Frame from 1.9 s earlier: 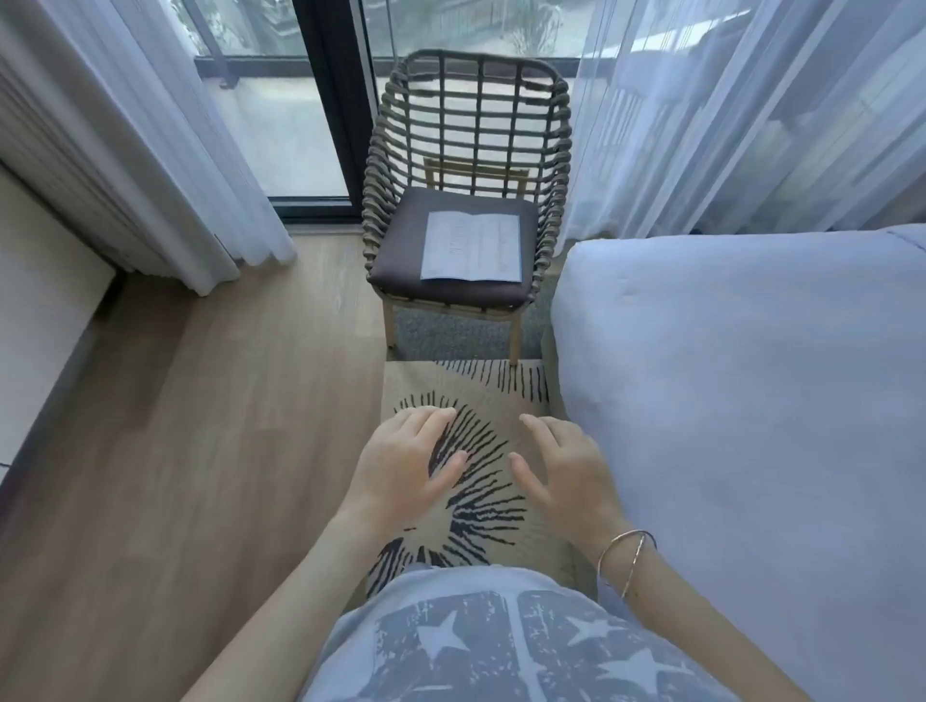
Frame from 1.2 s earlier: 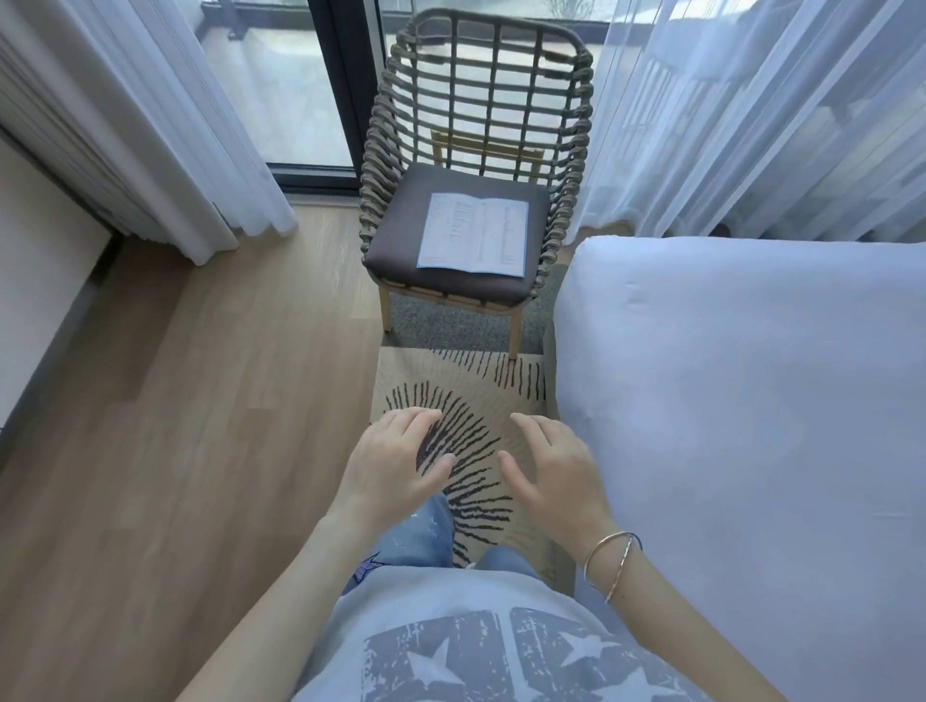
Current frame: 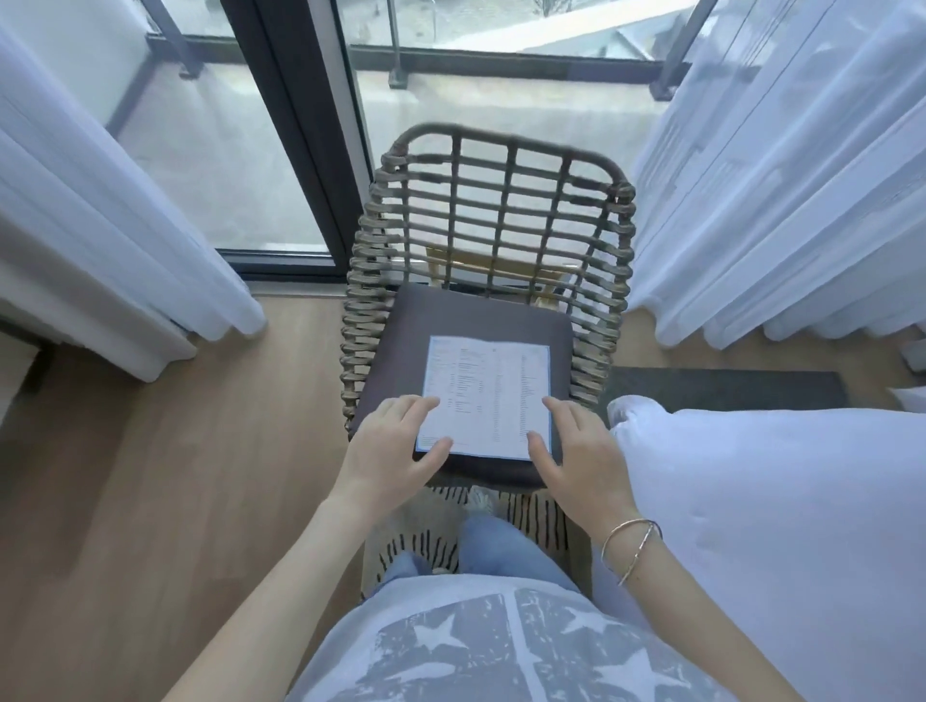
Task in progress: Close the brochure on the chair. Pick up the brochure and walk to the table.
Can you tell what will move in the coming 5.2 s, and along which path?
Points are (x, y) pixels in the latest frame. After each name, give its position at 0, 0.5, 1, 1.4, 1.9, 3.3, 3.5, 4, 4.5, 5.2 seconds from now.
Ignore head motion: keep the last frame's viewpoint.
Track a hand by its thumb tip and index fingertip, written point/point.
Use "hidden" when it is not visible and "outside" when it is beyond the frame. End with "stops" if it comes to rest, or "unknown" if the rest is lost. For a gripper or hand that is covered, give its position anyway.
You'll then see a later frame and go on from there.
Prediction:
white brochure with blue border: (485, 397) (485, 397) (485, 397) (485, 397) (485, 397) (484, 397) (485, 393) (520, 382) (520, 391) (507, 400)
left hand: (443, 438)/(433, 402) (463, 343)/(453, 316) (453, 340)/(448, 320) (472, 365)/(468, 345) (474, 383)/(472, 360) (437, 382)/(435, 361) (443, 374)/(447, 353) (506, 361)/(506, 336) (517, 392)/(519, 374) (501, 398)/(503, 380)
right hand: (535, 435)/(548, 405) (544, 347)/(556, 326) (530, 349)/(542, 338) (506, 368)/(513, 353) (498, 382)/(500, 363) (509, 410)/(530, 387) (510, 409)/(530, 386) (547, 384)/(552, 372) (539, 384)/(543, 365) (521, 400)/(525, 383)

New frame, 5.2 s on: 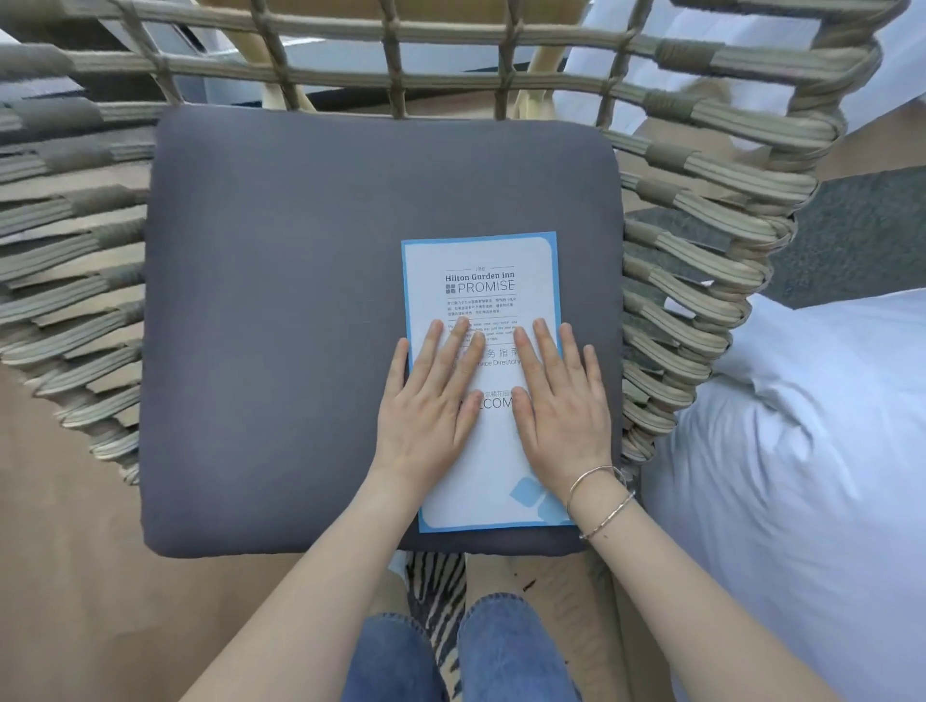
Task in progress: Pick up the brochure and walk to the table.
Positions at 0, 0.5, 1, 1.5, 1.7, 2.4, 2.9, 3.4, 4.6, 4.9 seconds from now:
white brochure with blue border: (488, 379) (399, 364) (385, 366) (387, 366) (387, 366) (387, 366) (387, 366) (387, 366) (307, 423) hidden
left hand: (473, 388)/(471, 337) (377, 373)/(378, 322) (359, 279)/(348, 221) (346, 282)/(341, 233) (330, 288)/(327, 239) (377, 451)/(368, 392) (350, 456)/(331, 398) (339, 459)/(312, 392) (194, 486)/(128, 292) unknown
right hand: (520, 385)/(524, 334) (427, 369)/(434, 318) (389, 280)/(393, 221) (416, 270)/(427, 222) (436, 272)/(449, 223) (403, 429)/(414, 373) (440, 438)/(449, 379) (445, 430)/(455, 361) (447, 441)/(472, 255) unknown

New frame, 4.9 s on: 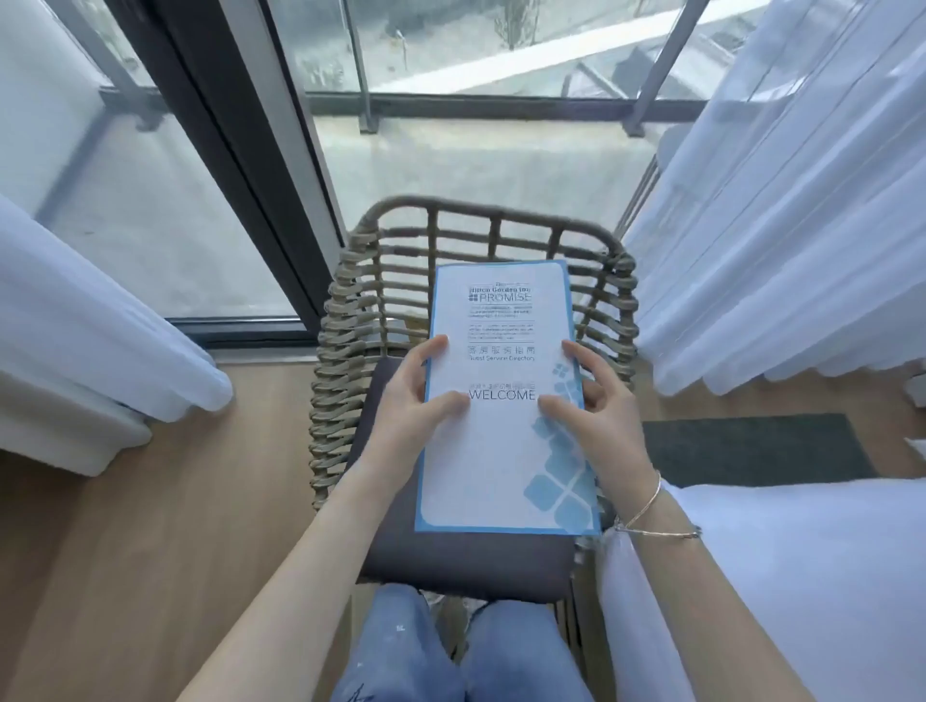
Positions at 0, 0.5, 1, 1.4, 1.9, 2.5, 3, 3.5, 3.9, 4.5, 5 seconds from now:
white brochure with blue border: (505, 391) (523, 437) (376, 442) (18, 672) outside hidden hidden hidden hidden hidden hidden
left hand: (462, 401)/(448, 343) (469, 443)/(453, 361) (320, 472)/(262, 396) outside unknown
right hand: (543, 402)/(560, 346) (566, 449)/(593, 375) (430, 434)/(428, 344) (109, 602)/(28, 524) outside unknown

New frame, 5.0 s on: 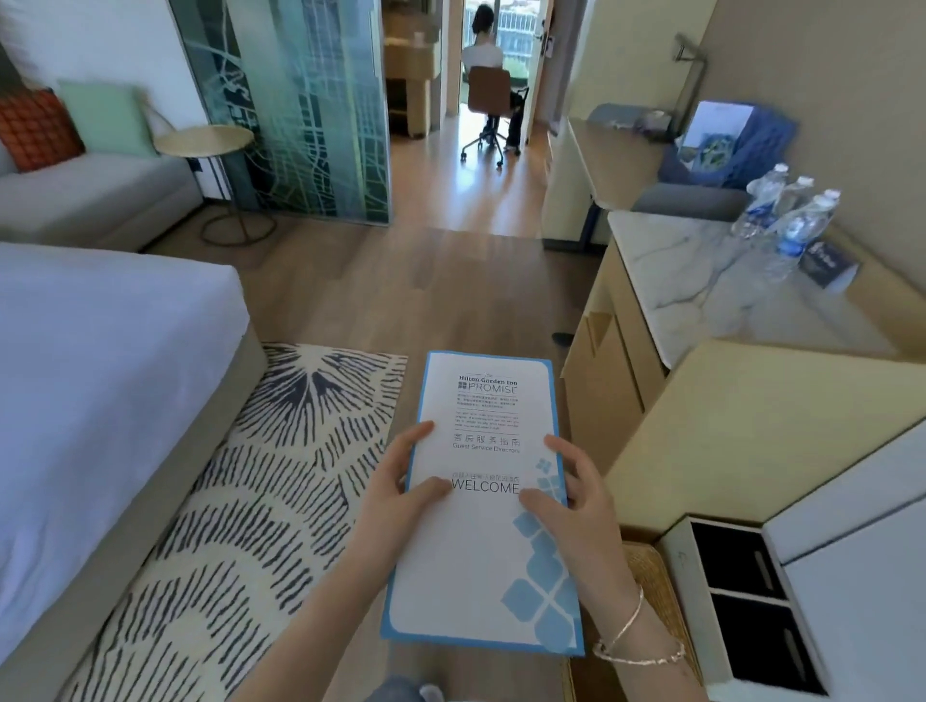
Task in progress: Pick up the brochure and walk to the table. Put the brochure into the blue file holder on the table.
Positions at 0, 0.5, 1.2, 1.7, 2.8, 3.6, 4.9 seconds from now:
white brochure with blue border: (486, 489) (512, 279) (518, 174) (554, 136) (641, 134) (695, 109) (708, 146)
left hand: (445, 483)/(438, 428) (490, 276)/(485, 249) (502, 174)/(501, 157) (544, 129)/(548, 120) (636, 132)/(651, 125) (684, 104)/(702, 91) (687, 154)/(701, 133)
right hand: (520, 497)/(541, 446) (533, 285)/(545, 261) (530, 176)/(540, 163) (564, 144)/(578, 133) (641, 139)/(657, 133) (695, 119)/(719, 111) (709, 166)/(729, 146)

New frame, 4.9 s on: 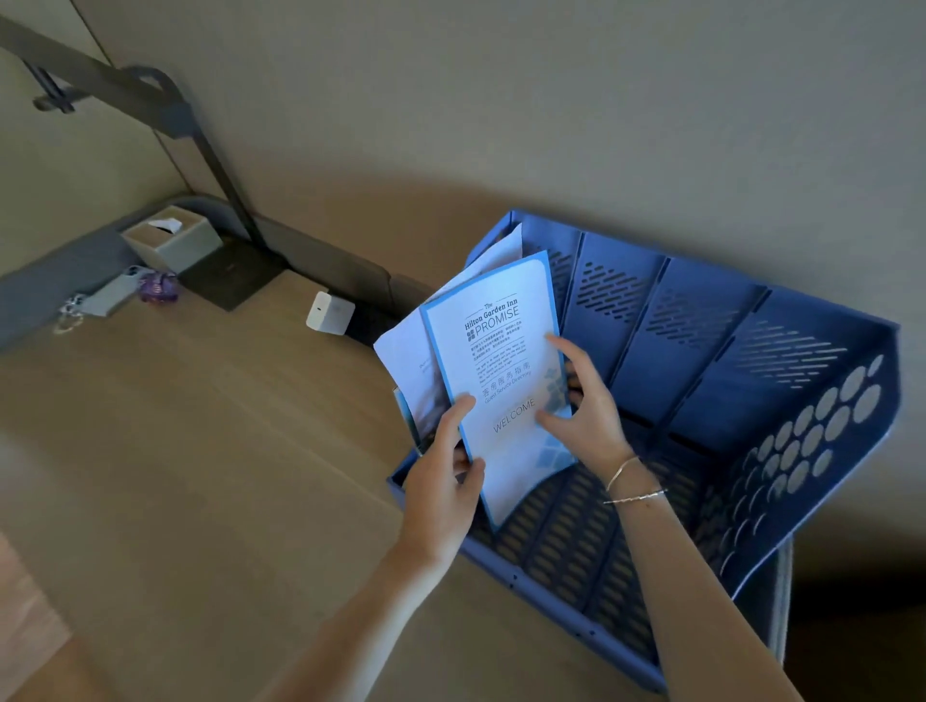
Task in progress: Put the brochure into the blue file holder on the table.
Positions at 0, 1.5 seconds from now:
right hand: (542, 421)/(546, 342) (515, 420)/(529, 348)

